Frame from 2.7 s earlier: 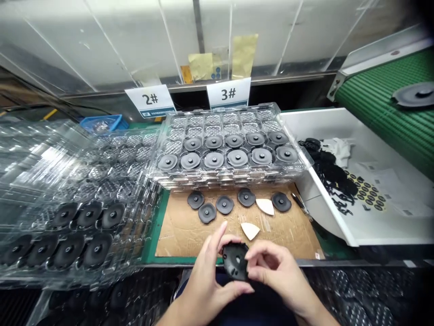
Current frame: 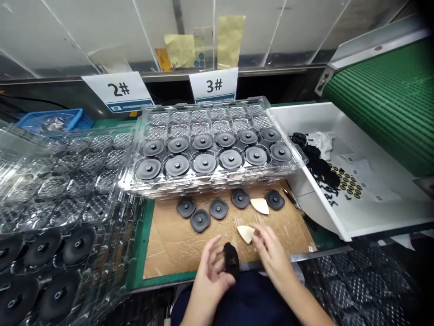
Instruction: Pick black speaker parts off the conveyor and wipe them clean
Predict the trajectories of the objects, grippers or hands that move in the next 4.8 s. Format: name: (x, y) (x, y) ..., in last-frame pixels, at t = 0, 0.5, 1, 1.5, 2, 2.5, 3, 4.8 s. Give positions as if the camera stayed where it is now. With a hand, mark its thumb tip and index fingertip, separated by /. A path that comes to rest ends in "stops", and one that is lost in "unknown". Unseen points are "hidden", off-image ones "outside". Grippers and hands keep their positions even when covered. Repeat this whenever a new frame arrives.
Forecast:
black speaker part: (231, 260) (215, 245) (215, 257) (228, 277) (228, 267) (233, 277) (239, 305) hidden
cream wedge-shaped sponge: (245, 234) (240, 226) (213, 274) (232, 222) (248, 235) (260, 227) (228, 266) (215, 281)
left hand: (231, 276)/(221, 240) (204, 254)/(211, 227) (211, 268)/(216, 234) (208, 268)/(236, 254) (216, 270)/(233, 245) (227, 282)/(241, 256) (240, 302)/(255, 290) unknown
right hand: (251, 240)/(246, 228) (237, 234)/(229, 224) (231, 277)/(213, 269) (241, 231)/(228, 231) (251, 241)/(248, 228) (264, 231)/(254, 223) (245, 267)/(228, 276) (232, 283)/(211, 288)

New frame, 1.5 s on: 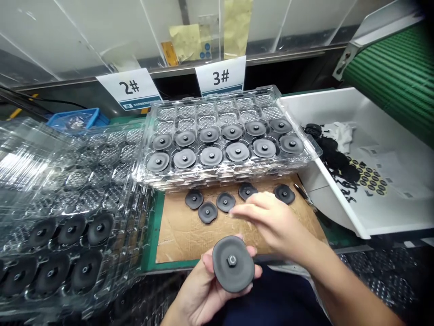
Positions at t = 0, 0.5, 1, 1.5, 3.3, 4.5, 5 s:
black speaker part: (233, 264) (233, 255) (238, 264) (243, 290) hidden (235, 274) (233, 270)
cream wedge-shaped sponge: (237, 213) (255, 228) (266, 219) (233, 253) (220, 265) (268, 228) (221, 259)
left hand: (213, 253)/(241, 242) (220, 255)/(238, 234) (231, 267)/(245, 245) (243, 286)/(259, 277) unknown
right hand: (246, 220)/(233, 220) (258, 232)/(255, 220) (270, 222)/(260, 214) (248, 254)/(232, 261) (234, 267)/(215, 270) (264, 238)/(252, 224) (249, 285)/(223, 281)

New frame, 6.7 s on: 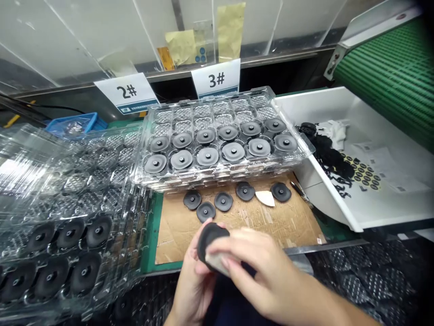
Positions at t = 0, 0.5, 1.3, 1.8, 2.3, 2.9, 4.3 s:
black speaker part: (214, 246) (225, 265) (229, 280) (226, 266) (215, 260) (214, 253) (207, 244)
cream wedge-shaped sponge: (218, 263) (226, 240) (242, 250) (217, 242) (243, 243) (207, 235) (237, 273)
left hand: (212, 259)/(212, 224) (213, 266)/(220, 234) (212, 274)/(244, 254) (207, 275)/(225, 241) (197, 277)/(215, 232) (215, 252)/(215, 221) (207, 261)/(201, 222)
right hand: (219, 260)/(201, 252) (241, 262)/(223, 256) (250, 250)/(238, 247) (242, 259)/(224, 250) (248, 237)/(240, 232) (223, 252)/(206, 240) (246, 275)/(226, 271)

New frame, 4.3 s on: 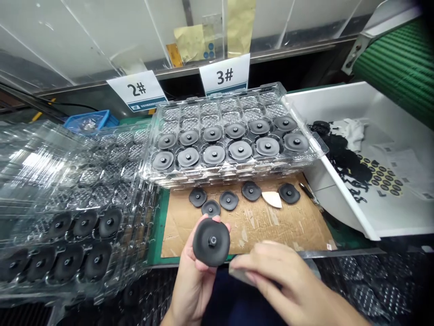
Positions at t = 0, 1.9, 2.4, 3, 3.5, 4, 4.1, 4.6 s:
black speaker part: (212, 242) hidden (235, 272) (232, 273) (234, 256) (231, 262) (231, 265) (234, 278)
cream wedge-shaped sponge: (242, 273) (228, 264) (263, 224) (263, 224) (265, 222) stops
right hand: (251, 275)/(231, 270) (235, 262)/(220, 265) (269, 227)/(262, 215) (265, 230)/(265, 215) (265, 227)/(262, 214) (251, 260)/(245, 250) (247, 270)/(239, 256) (251, 291)/(244, 278)

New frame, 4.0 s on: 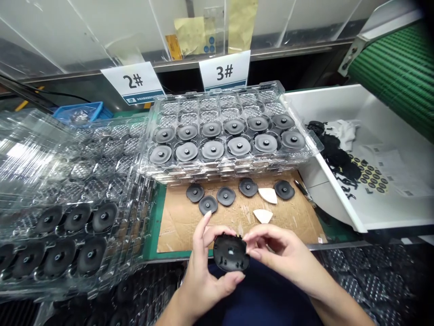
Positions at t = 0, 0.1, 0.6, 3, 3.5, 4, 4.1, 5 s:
black speaker part: (231, 254) (230, 256) (233, 268) hidden hidden hidden hidden hidden
black speaker part: hidden hidden hidden outside (354, 185) (232, 252) (234, 250) (239, 224)
cream wedge-shaped sponge: (263, 216) (263, 216) (263, 216) (263, 216) (263, 216) (263, 216) (263, 216) (233, 219)
left hand: (241, 275)/(208, 216) (240, 276)/(210, 215) (246, 300)/(225, 219) unknown
right hand: (249, 252)/(244, 242) (246, 260)/(238, 248) (249, 280)/(243, 268) unknown

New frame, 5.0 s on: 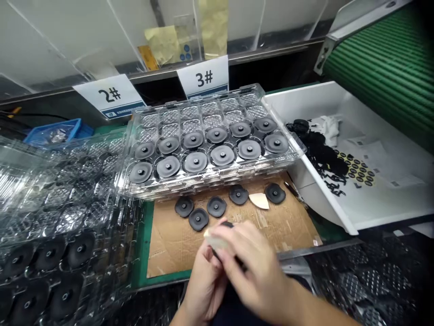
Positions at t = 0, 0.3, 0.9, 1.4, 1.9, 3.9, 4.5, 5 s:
black speaker part: (227, 243) (231, 250) (240, 269) (229, 276) (228, 271) (241, 313) (230, 286) (224, 287)
cream wedge-shaped sponge: (217, 242) (227, 232) (244, 221) (248, 243) (252, 244) (230, 233) (258, 239) (207, 273)
left hand: (216, 252)/(220, 220) (238, 258)/(233, 224) (231, 286)/(239, 241) (210, 294)/(232, 246) (202, 284)/(228, 241) (234, 307)/(259, 284) (224, 290)/(243, 256) (226, 295)/(226, 245)
right hand: (237, 243)/(223, 228) (246, 253)/(229, 237) (259, 233)/(241, 231) (252, 245)/(241, 239) (247, 247)/(237, 240) (244, 241)/(224, 247) (258, 251)/(243, 237) (230, 287)/(209, 291)

